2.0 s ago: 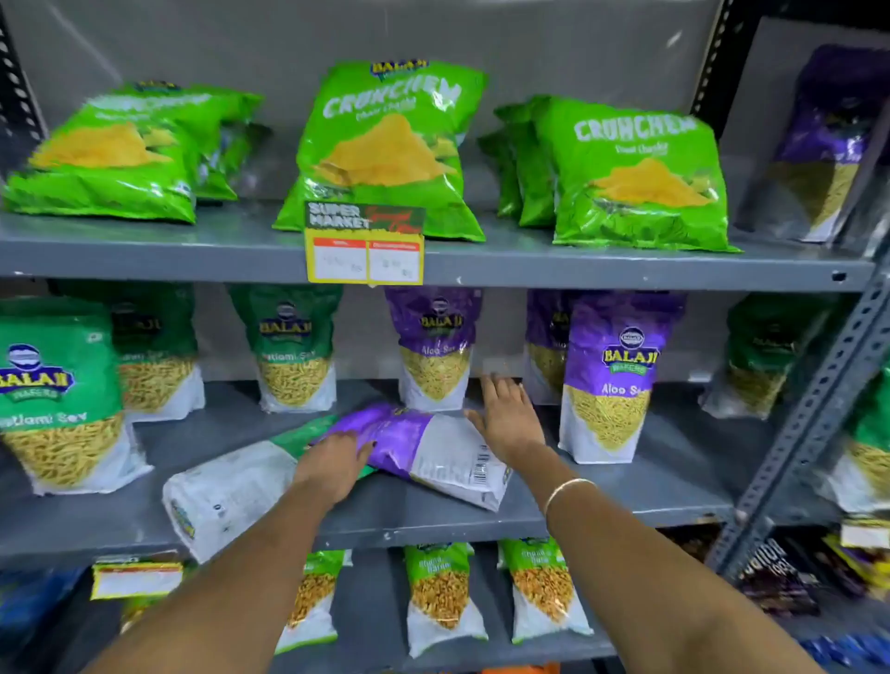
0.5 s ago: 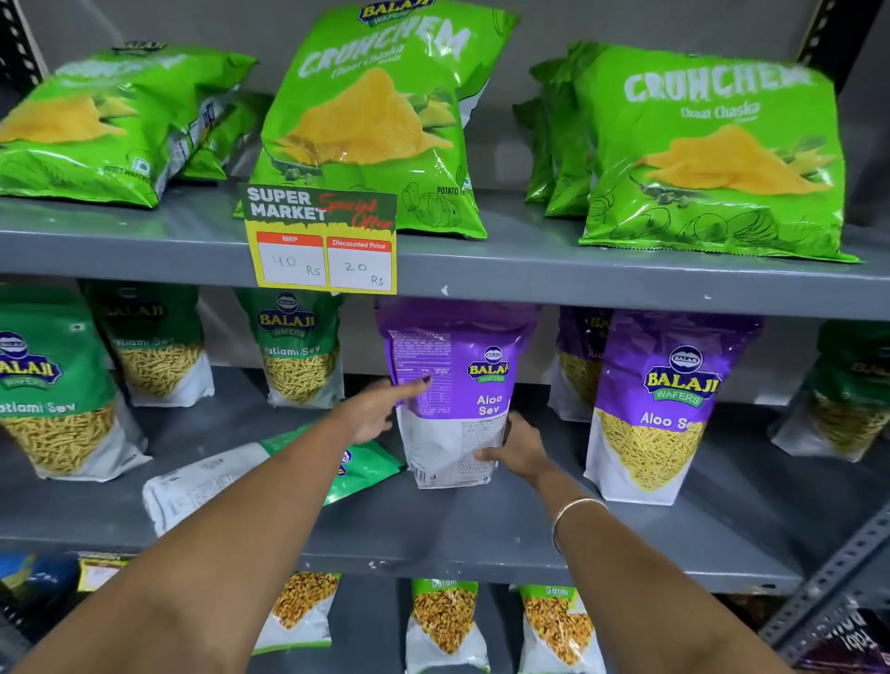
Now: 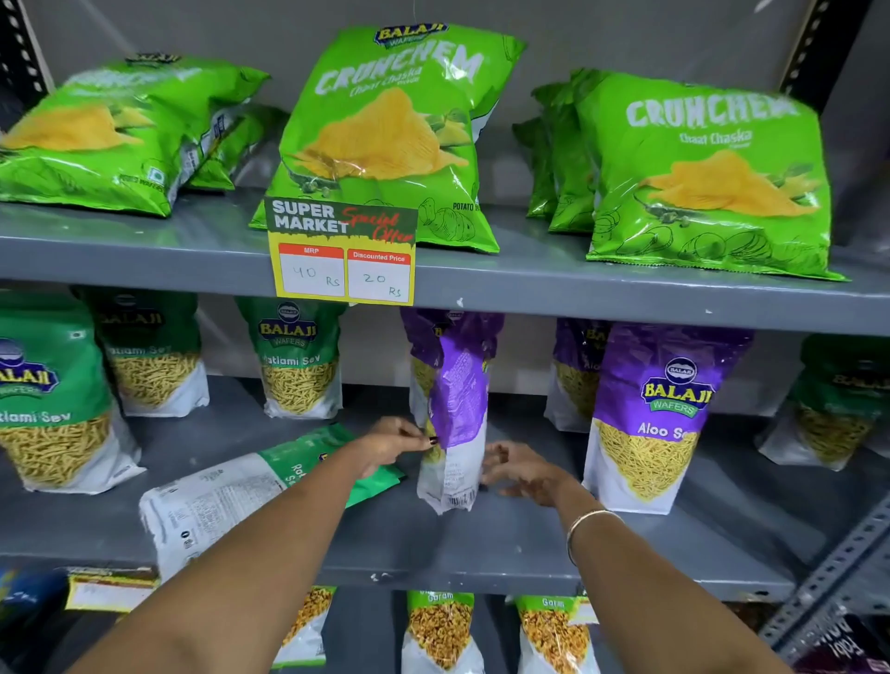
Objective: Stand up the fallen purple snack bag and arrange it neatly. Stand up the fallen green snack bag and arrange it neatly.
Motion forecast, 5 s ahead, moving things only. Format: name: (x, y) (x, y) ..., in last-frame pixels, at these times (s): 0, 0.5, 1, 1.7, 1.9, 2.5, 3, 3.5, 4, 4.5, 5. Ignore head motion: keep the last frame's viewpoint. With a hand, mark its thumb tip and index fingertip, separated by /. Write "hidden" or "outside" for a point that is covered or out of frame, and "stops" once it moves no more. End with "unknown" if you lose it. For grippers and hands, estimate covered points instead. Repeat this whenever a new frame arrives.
green Ratlami Sev snack bag: (257, 493) (257, 493) (257, 493) (288, 493) (288, 508) (268, 470) (279, 402) (278, 404) (276, 412) (275, 410) (278, 402)
left hand: (431, 446)/(428, 435) (449, 445)/(431, 421) (450, 447)/(421, 421) (330, 437)/(310, 438) (258, 450)/(250, 454) (210, 468)/(204, 460) (241, 440)/(237, 410) (218, 455)/(223, 432) (234, 449)/(240, 420) (237, 439)/(236, 427) (248, 450)/(225, 428)
right hand: (478, 478)/(474, 461) (478, 477)/(477, 442) (490, 464)/(482, 424) (479, 506)/(489, 520) (382, 500)/(387, 526) (304, 426)/(302, 423) (298, 380)/(320, 361) (279, 452)/(320, 438) (231, 483)/(285, 423) (256, 466)/(294, 421) (265, 465)/(314, 439)

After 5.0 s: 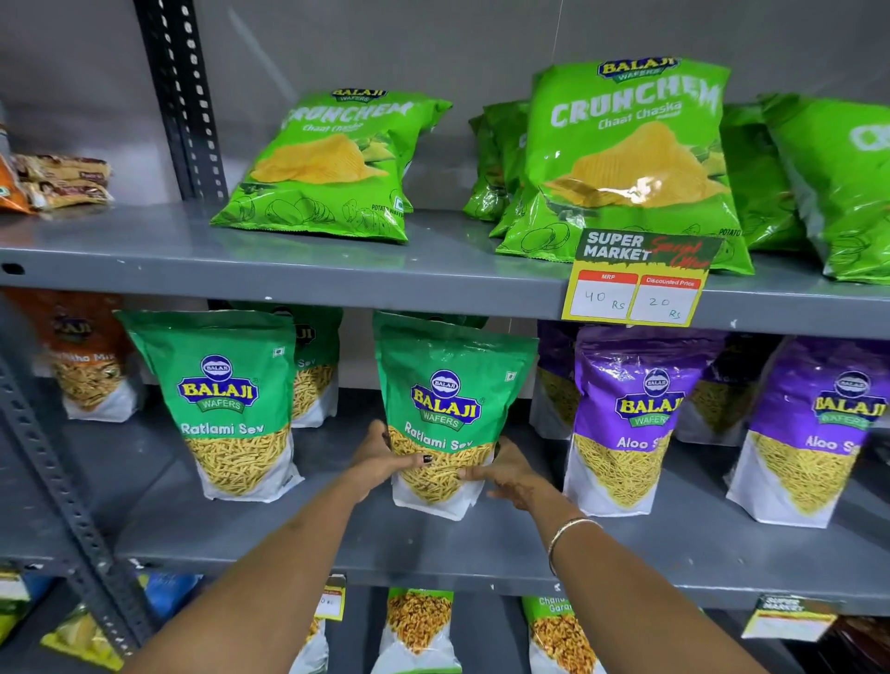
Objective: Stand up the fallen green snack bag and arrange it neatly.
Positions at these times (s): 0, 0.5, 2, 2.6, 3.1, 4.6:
green Ratlami Sev snack bag: (448, 414) (450, 411) (434, 413) (434, 413) (434, 413) (446, 445)
green Ratlami Sev snack bag: (227, 403) (227, 403) (235, 441) (236, 442) (226, 454) (226, 454)
left hand: (423, 461)/(395, 440) (411, 459)/(383, 450) (200, 530)/(187, 478) (202, 533)/(188, 476) (264, 580)/(252, 596) (415, 539)/(389, 498)
right hand: (449, 476)/(470, 450) (467, 494)/(480, 494) (224, 516)/(269, 473) (222, 515)/(270, 473) (407, 506)/(447, 494) (456, 546)/(482, 499)

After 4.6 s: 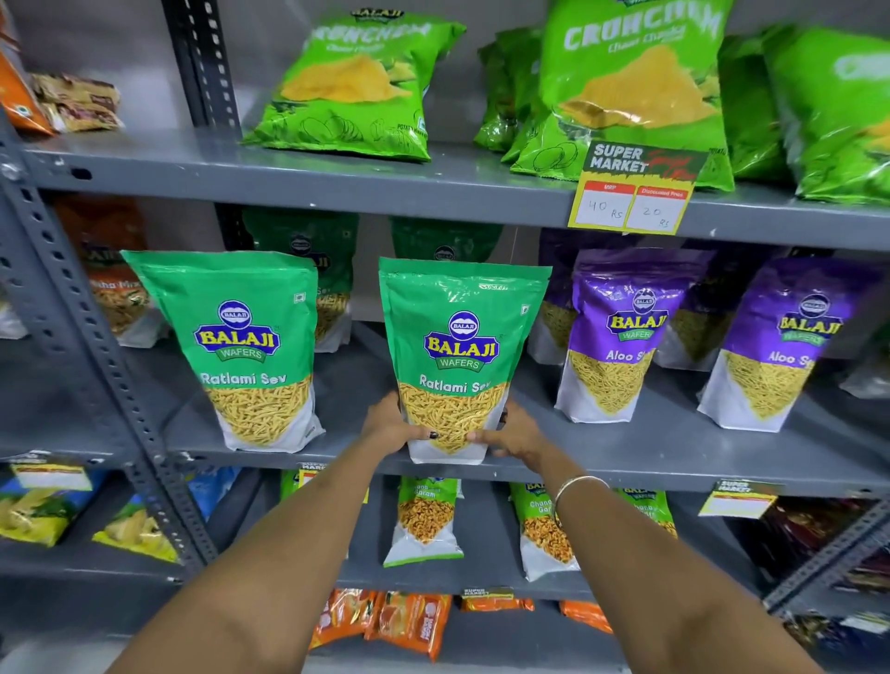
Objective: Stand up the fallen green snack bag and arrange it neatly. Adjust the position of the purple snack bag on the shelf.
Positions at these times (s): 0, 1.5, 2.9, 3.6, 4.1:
purple Aloo Sev snack bag: (620, 336) (622, 337) (650, 374) (641, 370) (641, 370)
green Ratlami Sev snack bag: (456, 359) (424, 366) stops
purple Aloo Sev snack bag: (779, 345) (779, 345) (779, 345) (779, 345) (790, 361)
left hand: (431, 432)/(407, 403) (600, 412)/(566, 391) (617, 452)/(573, 430) (771, 417)/(686, 386) (761, 425)/(725, 412)
right hand: (466, 438)/(487, 405) (623, 407)/(631, 379) (647, 448)/(656, 415) (787, 414)/(807, 395) (794, 427)/(811, 405)

